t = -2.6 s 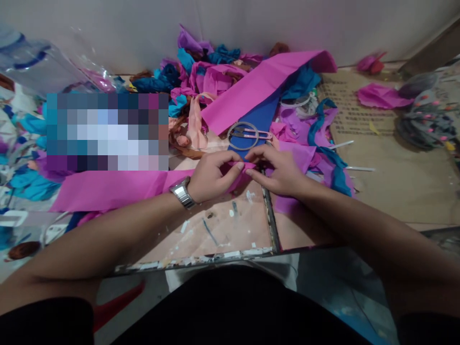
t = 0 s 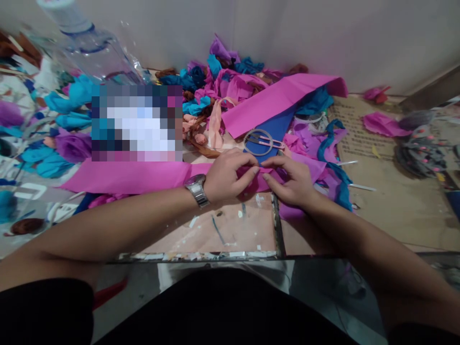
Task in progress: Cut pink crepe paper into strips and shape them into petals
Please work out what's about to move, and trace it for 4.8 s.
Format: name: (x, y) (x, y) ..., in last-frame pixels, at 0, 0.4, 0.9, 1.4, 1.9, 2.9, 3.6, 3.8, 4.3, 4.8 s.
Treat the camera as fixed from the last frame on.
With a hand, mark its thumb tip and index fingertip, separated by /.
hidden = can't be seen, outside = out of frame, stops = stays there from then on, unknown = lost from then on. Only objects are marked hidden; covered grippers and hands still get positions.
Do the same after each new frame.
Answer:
right hand: (265, 176)/(261, 167) (264, 178)/(260, 171) (265, 176)/(262, 171) (264, 176)/(261, 172) (262, 178)/(260, 174) (262, 178)/(259, 176) (262, 175)/(262, 173) stops

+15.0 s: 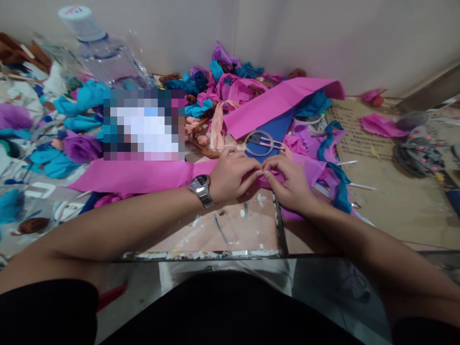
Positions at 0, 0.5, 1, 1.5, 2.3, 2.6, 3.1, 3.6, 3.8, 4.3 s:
left hand: (264, 173)/(260, 174) (264, 172)/(260, 174) (263, 172)/(259, 172) (261, 172)/(259, 172) (246, 168)/(256, 167) (243, 166)/(255, 164) (242, 166)/(254, 160) (244, 161)/(255, 159) (245, 158)/(254, 157) (250, 162)/(258, 159)

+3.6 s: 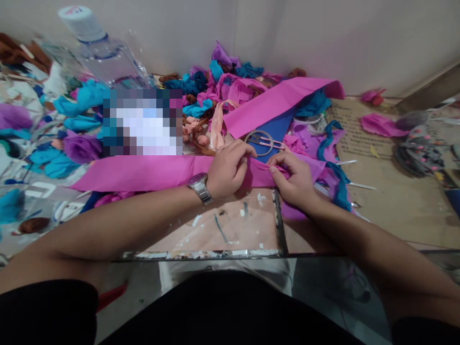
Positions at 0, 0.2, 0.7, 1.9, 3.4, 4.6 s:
left hand: (244, 161)/(255, 158) (245, 158)/(254, 156) (250, 161)/(258, 159) (239, 163)/(256, 157) (251, 160)/(257, 163) (252, 172)/(258, 171)
right hand: (271, 167)/(271, 170) (272, 167)/(271, 170) (269, 168)/(269, 171) (270, 167)/(270, 169) (270, 167)/(269, 170) (263, 173)/(262, 172)

